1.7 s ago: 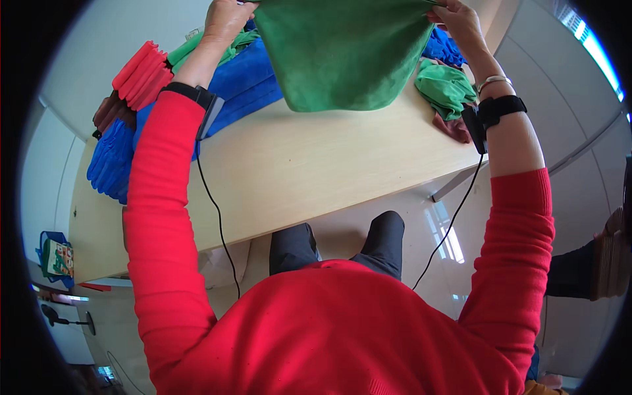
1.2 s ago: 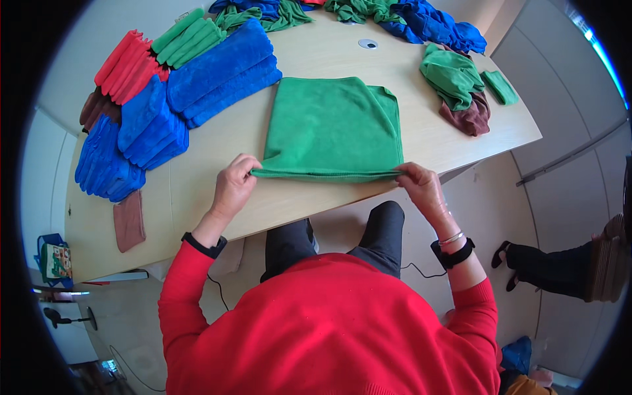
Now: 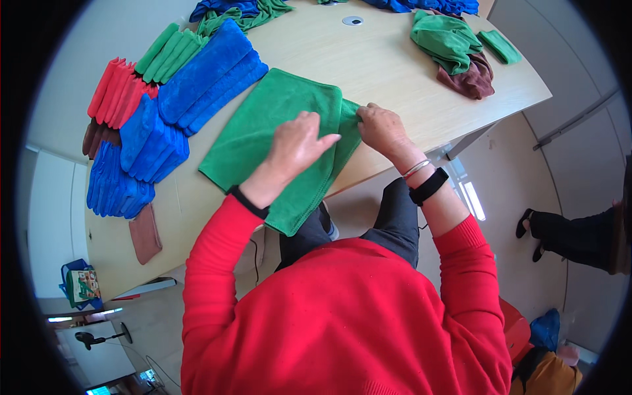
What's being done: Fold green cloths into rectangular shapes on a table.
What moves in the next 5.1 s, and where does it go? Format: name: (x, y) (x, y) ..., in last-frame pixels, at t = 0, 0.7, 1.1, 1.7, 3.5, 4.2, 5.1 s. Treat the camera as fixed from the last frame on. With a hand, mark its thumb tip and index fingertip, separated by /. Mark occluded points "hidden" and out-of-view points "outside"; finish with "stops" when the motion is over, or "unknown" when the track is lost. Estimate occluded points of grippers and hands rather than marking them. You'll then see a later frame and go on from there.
green cloth: (272, 143) (277, 152) (282, 149) (282, 142) (285, 144) (287, 143) (290, 147)
left hand: (321, 134)/(308, 126) (290, 115)/(296, 113) (311, 126)/(315, 129) (333, 160)/(326, 155) (326, 169)/(324, 171) unknown
right hand: (364, 122)/(362, 116) (316, 99)/(316, 104) (351, 109)/(349, 107) (361, 108)/(365, 106) (370, 116)/(374, 117) (377, 125)/(381, 129) (381, 115)/(381, 115)

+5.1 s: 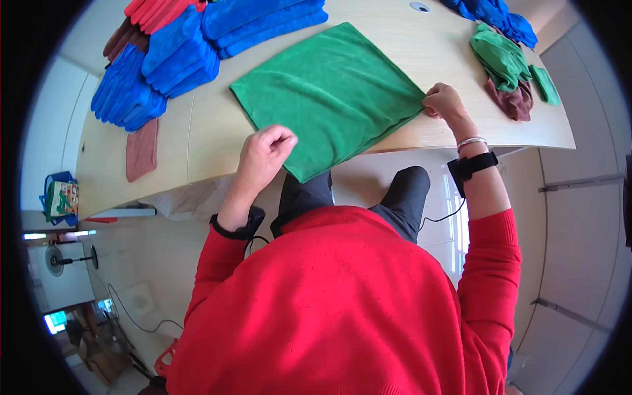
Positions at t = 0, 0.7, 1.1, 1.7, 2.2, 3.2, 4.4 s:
green cloth: (328, 99) (324, 100) (323, 98) (342, 37) (343, 64) (333, 103) (335, 103)
left hand: (297, 141)/(292, 144) (301, 173)/(304, 178) (287, 170)/(292, 168) outside (256, 98)/(263, 98) (260, 73)/(248, 86) (268, 55)/(260, 66)
right hand: (427, 100)/(426, 100) (426, 102)/(427, 104) (425, 99)/(426, 100) outside (441, 88)/(438, 89) (425, 159)/(428, 163) (391, 43)/(396, 45)

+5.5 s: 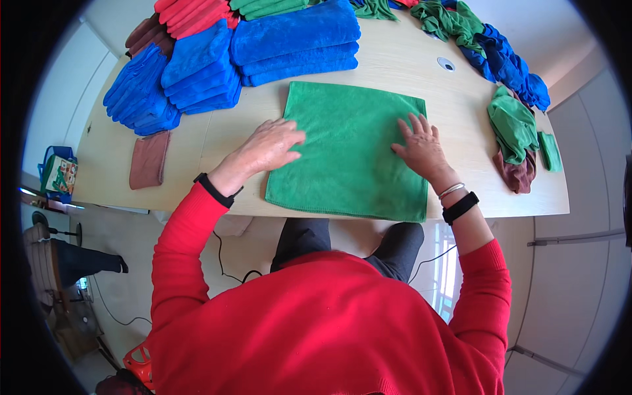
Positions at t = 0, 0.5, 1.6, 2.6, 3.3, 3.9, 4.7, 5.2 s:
left hand: (293, 165)/(301, 149) (329, 222)/(340, 204) (310, 221)/(311, 189) (324, 168)/(317, 135) (346, 143)/(338, 104) (343, 152)/(334, 112) (312, 131)/(307, 100) (330, 126)/(328, 131)
right hand: (390, 148)/(397, 121) (387, 179)/(390, 148) (383, 205)/(393, 175) (371, 198)/(377, 169) (399, 147)/(395, 112) (406, 127)/(408, 104) (403, 199)/(410, 170) (397, 201)/(407, 174)

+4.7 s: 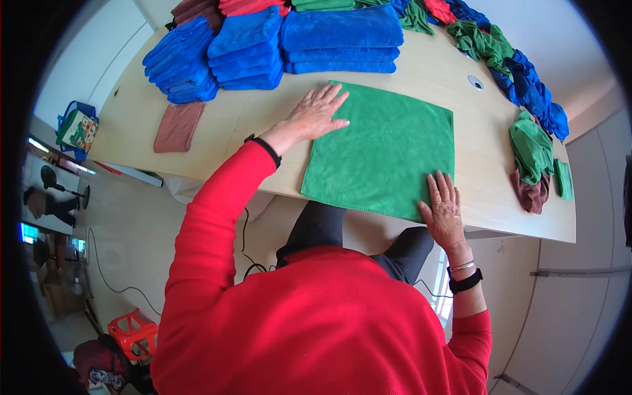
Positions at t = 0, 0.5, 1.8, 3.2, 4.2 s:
green cloth: (383, 150) (383, 150) (383, 150) (372, 179) (374, 158)
left hand: (345, 124)/(344, 95) (373, 114)/(369, 119) (306, 187)/(296, 179) (285, 192)/(290, 186) (313, 112)/(308, 110)
right hand: (423, 201)/(433, 174) (417, 203)/(429, 178) (436, 217)/(447, 189) (444, 229)/(439, 222) (444, 152)/(446, 153)

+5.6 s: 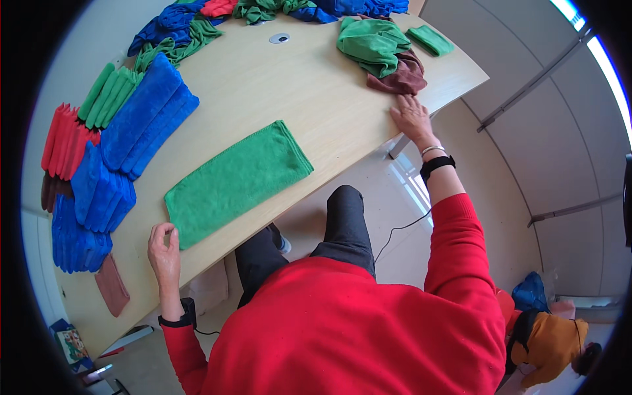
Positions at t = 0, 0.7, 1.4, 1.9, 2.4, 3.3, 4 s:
left hand: (172, 231)/(171, 229) (198, 222)/(187, 202) (208, 222)/(196, 199) (215, 227)/(204, 205) (222, 228)/(220, 218) (248, 215)/(243, 213) (248, 198)/(242, 199)
right hand: (395, 110)/(404, 96) (285, 157)/(276, 126) (239, 192)/(234, 161) (283, 181)/(282, 153) (265, 205)/(251, 190) (273, 198)/(260, 191) (267, 186)/(250, 175)

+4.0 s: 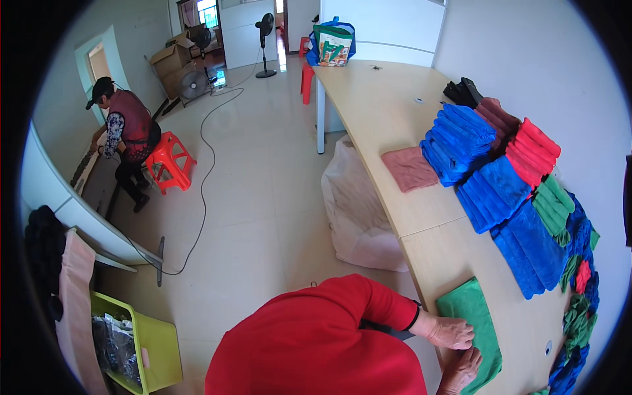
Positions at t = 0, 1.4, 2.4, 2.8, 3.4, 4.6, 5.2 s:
green cloth: (472, 334) (464, 330) (464, 327) (474, 343) (470, 351) (464, 350) (469, 348)
left hand: (459, 345)/(460, 340) (465, 296)/(462, 291) (484, 294)/(497, 276) (504, 330)/(521, 315) (488, 365)/(505, 354) (443, 361)/(472, 355) (456, 342)/(462, 343)

